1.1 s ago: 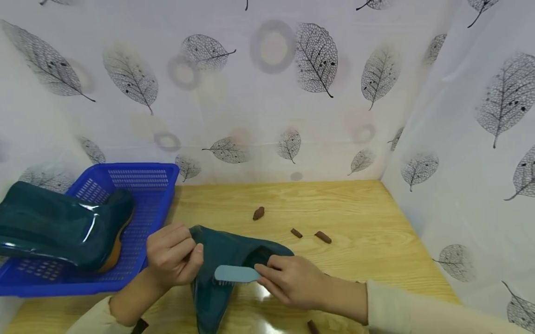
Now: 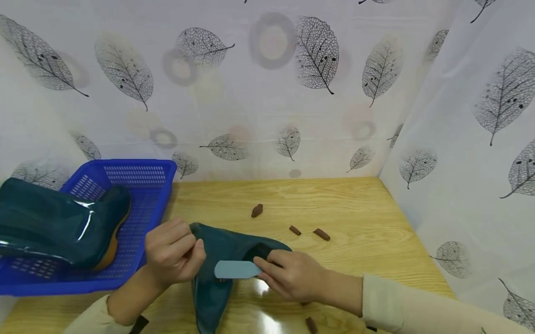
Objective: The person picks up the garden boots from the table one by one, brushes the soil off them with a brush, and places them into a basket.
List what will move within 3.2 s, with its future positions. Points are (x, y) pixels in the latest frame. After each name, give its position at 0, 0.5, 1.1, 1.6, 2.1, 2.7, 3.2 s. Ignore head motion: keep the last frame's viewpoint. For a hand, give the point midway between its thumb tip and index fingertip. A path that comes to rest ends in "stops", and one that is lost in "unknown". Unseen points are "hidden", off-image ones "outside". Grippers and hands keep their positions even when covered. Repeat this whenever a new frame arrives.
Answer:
dark green rubber boot: (226, 260) (225, 258) (228, 261) (235, 269) (237, 263) (229, 253) (228, 252)
light blue brush: (240, 270) (236, 264) (266, 223) (289, 215) (334, 202) (352, 216) (355, 217)
small brown soil piece: hidden hidden (221, 224) (241, 183) stops
left hand: (192, 247) (194, 248) (191, 245) (199, 260) (192, 243) (193, 221) (201, 227)
right hand: (254, 271) (253, 260) (281, 227) (303, 220) (342, 209) (360, 230) (362, 228)

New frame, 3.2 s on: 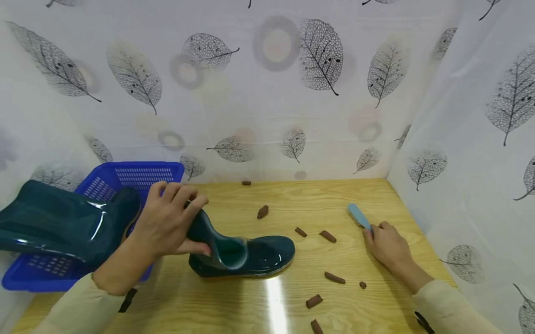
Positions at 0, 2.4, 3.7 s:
dark green rubber boot: (232, 250) (101, 204) (98, 235)
left hand: (206, 226) (50, 173) (30, 199)

